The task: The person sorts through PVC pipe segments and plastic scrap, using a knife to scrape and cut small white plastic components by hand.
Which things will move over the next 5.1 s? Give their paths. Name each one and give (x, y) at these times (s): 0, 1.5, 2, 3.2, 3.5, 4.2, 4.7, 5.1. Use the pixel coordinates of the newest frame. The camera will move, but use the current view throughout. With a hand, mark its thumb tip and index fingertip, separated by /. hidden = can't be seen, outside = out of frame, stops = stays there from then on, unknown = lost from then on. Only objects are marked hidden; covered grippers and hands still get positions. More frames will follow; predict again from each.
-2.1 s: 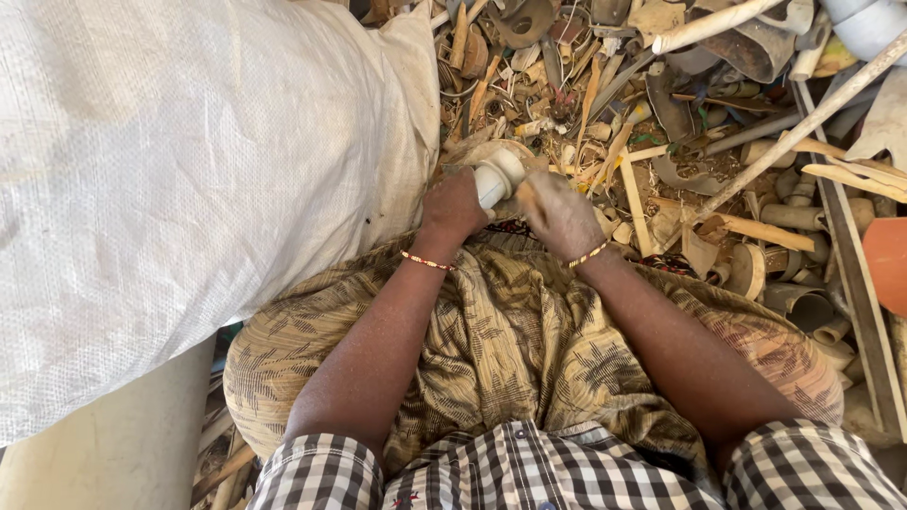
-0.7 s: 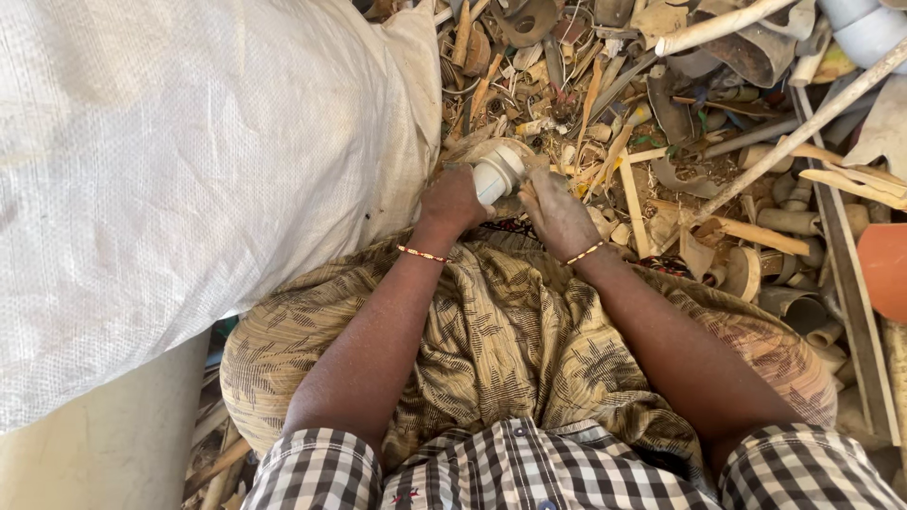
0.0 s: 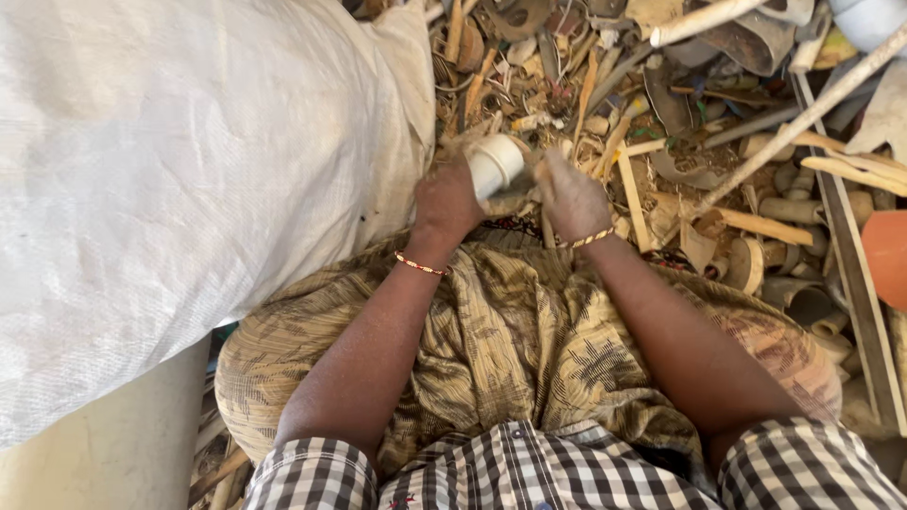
knife with wooden handle: (537, 167) (513, 181) (512, 183) (532, 162) (529, 163) (527, 168) (518, 175) (516, 176)
left hand: (475, 207)/(449, 144) (489, 210)/(462, 157) (489, 213)/(457, 174) (486, 208)/(456, 159) (478, 204)/(456, 158) (460, 188)/(463, 169) (462, 184)/(460, 164) (465, 197)/(460, 168)
right hand: (536, 167)/(545, 164) (525, 178)/(518, 190) (522, 179)/(522, 177) (532, 167)/(533, 178) stops

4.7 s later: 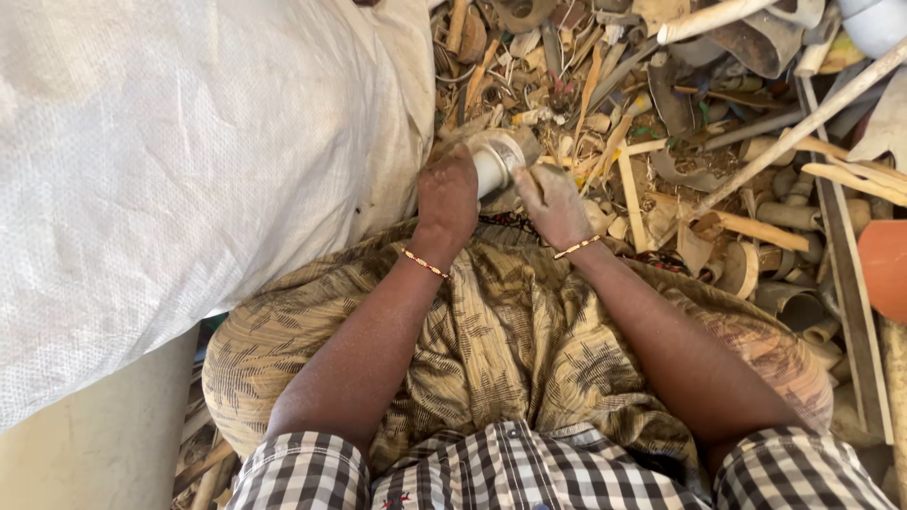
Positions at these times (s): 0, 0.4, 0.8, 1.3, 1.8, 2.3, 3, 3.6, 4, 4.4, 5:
short white PVC pipe with end cap: (488, 167) (487, 166) (490, 166) (488, 131) (486, 134) (485, 132) (499, 153) (496, 144) (500, 148) (495, 132) (484, 121)
knife with wooden handle: (520, 173) (518, 174) (529, 164) (552, 133) (548, 139) (542, 149) (555, 136) (574, 123) (561, 138) (551, 141) (542, 142)
left hand: (464, 179)/(463, 160) (466, 192)/(462, 163) (472, 197)/(465, 162) (501, 171)/(475, 103) (503, 181)/(472, 110) (502, 178)/(470, 113) (496, 193)/(484, 126) (474, 180)/(480, 120) (470, 173)/(496, 111) (472, 153)/(443, 69) (464, 104)/(481, 110)
right hand: (528, 170)/(531, 188) (527, 171)/(531, 182) (538, 161)/(542, 168) (550, 146)/(564, 135) (541, 145)/(553, 141) (530, 159)/(544, 146) (551, 139)/(557, 144) (564, 136)/(569, 134) (548, 145)/(545, 162) (543, 150)/(533, 162) (549, 149)/(542, 145)

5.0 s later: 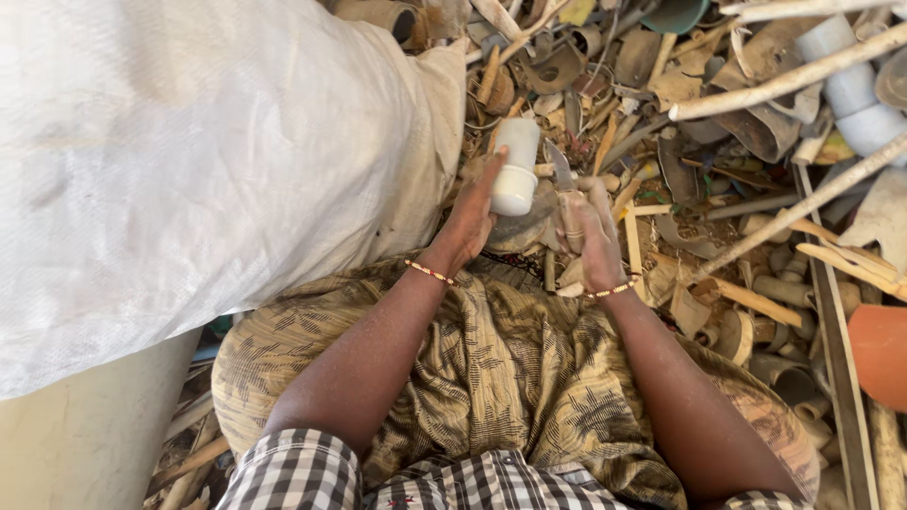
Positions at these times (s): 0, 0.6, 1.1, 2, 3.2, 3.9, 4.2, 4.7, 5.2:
short white PVC pipe with end cap: (514, 166) (513, 160) (517, 162) (516, 170) (517, 175) (529, 186) (531, 183) (526, 192) (521, 195)
knife with wooden handle: (567, 191) (541, 211) (541, 208) (537, 211) (556, 210) (573, 197) (569, 201) stops
left hand: (500, 149)/(512, 156) (472, 141)/(502, 155) (496, 147)/(515, 154) (478, 152)/(497, 160) (467, 150)/(493, 164) (483, 148)/(516, 162) (481, 147)/(517, 165) (485, 156)/(486, 177) (478, 155)/(507, 173)
right hand: (573, 199)/(566, 194) (544, 210)/(538, 201) (542, 215)/(544, 218) (541, 214)/(541, 220) (529, 222)/(537, 208) (570, 204)/(571, 205) (560, 207)/(564, 211) (565, 214)/(562, 203) (557, 210)/(558, 205)

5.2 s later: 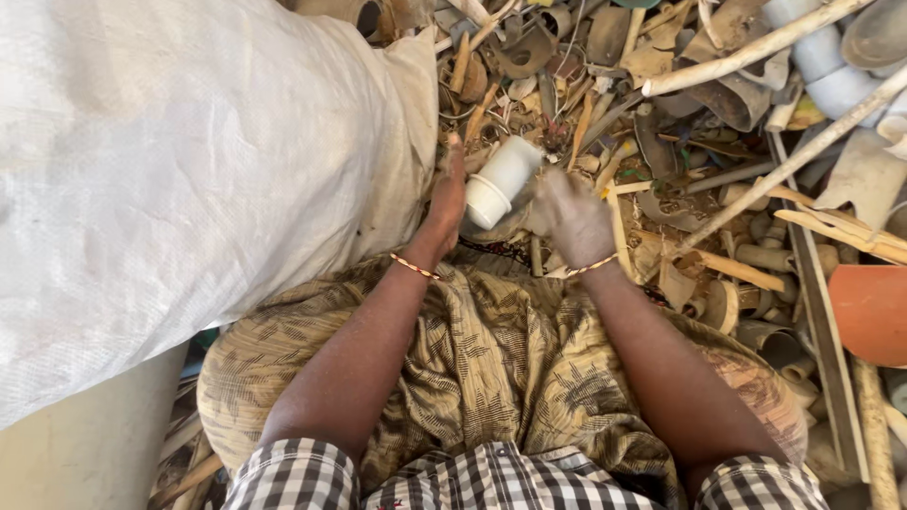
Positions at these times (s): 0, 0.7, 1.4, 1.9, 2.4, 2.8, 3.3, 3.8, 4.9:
short white PVC pipe with end cap: (500, 181) (498, 176) (526, 186) (515, 155) (513, 171) (517, 175) (497, 149) (514, 162) (457, 148)
knife with wooden handle: (546, 186) (541, 183) (565, 179) (584, 160) (578, 158) (575, 160) (585, 159) (573, 175) (577, 167)
left hand: (453, 144)/(485, 160) (441, 138)/(483, 152) (530, 203)/(519, 159) (531, 212)/(501, 143) (534, 192)/(504, 116) (527, 193)/(505, 117) (509, 182)/(471, 130) (512, 189)/(503, 126) (419, 122)/(452, 125)
right hand: (537, 194)/(538, 190) (528, 191)/(539, 189) (558, 177)/(562, 173) (584, 171)/(582, 158) (571, 172)/(581, 150) (567, 175)/(581, 150) (570, 174)/(570, 153) (557, 185)/(561, 165) (571, 183)/(581, 165)

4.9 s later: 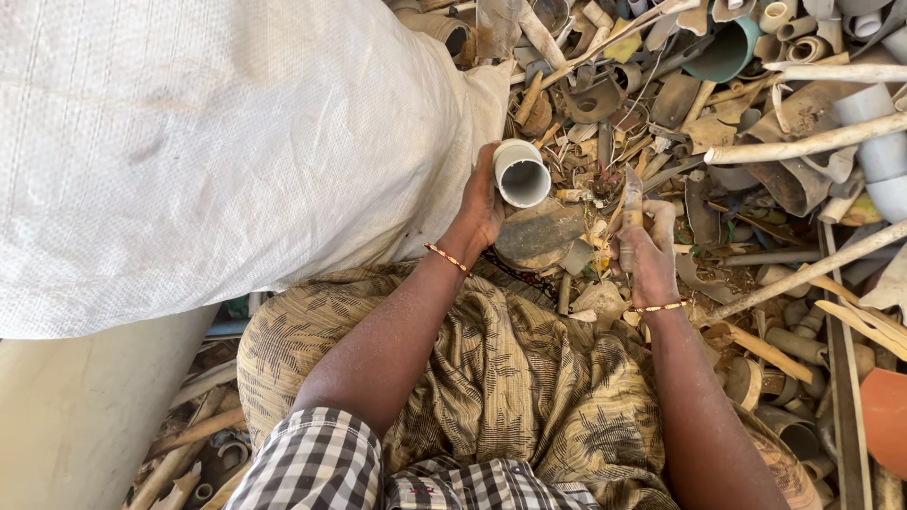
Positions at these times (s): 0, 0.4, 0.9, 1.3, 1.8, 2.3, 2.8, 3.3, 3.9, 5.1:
short white PVC pipe with end cap: (520, 173) (520, 175) (533, 183) (548, 196) (543, 201) (537, 190) (543, 199) (546, 206) (543, 189) (577, 166)
knife with wooden handle: (632, 213) (626, 201) (579, 199) (565, 207) (561, 207) (573, 207) (556, 205) (559, 223) (612, 213) (617, 188)
left hand: (491, 142)/(519, 150) (491, 148)/(518, 159) (501, 154)/(526, 168) (526, 161)/(551, 179) (525, 164)/(549, 184) (514, 157)/(536, 175) (523, 162)/(547, 186) (525, 165)/(542, 191) (507, 156)/(528, 180) (544, 162)/(541, 179)
right hand: (623, 227)/(637, 211) (624, 230)/(630, 189) (603, 228)/(613, 202) (555, 242)/(567, 216) (571, 239)/(566, 211) (579, 248)/(590, 220) (566, 238)/(569, 216) (560, 248)/(567, 231) (645, 245)/(674, 226) (612, 209)/(609, 198)

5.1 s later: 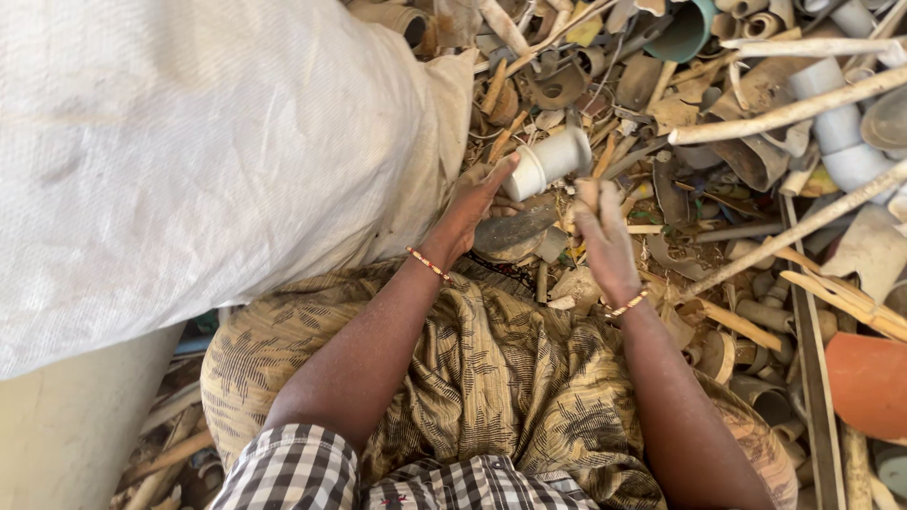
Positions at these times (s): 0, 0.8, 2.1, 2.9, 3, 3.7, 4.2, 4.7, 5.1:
short white PVC pipe with end cap: (546, 162) (559, 173) (555, 178) (558, 179) (555, 177) (560, 178) (562, 174) stops
knife with wooden handle: (585, 181) (584, 190) (566, 206) (582, 207) (588, 206) (577, 211) (567, 207) (579, 199) (604, 191)
left hand: (512, 159)/(511, 176) (543, 199)/(525, 179) (522, 172)/(528, 183) (525, 177)/(524, 188) (522, 175)/(525, 186) (523, 169)/(528, 179) (538, 190)/(532, 188) (545, 206)/(530, 171) (545, 208)/(530, 172)

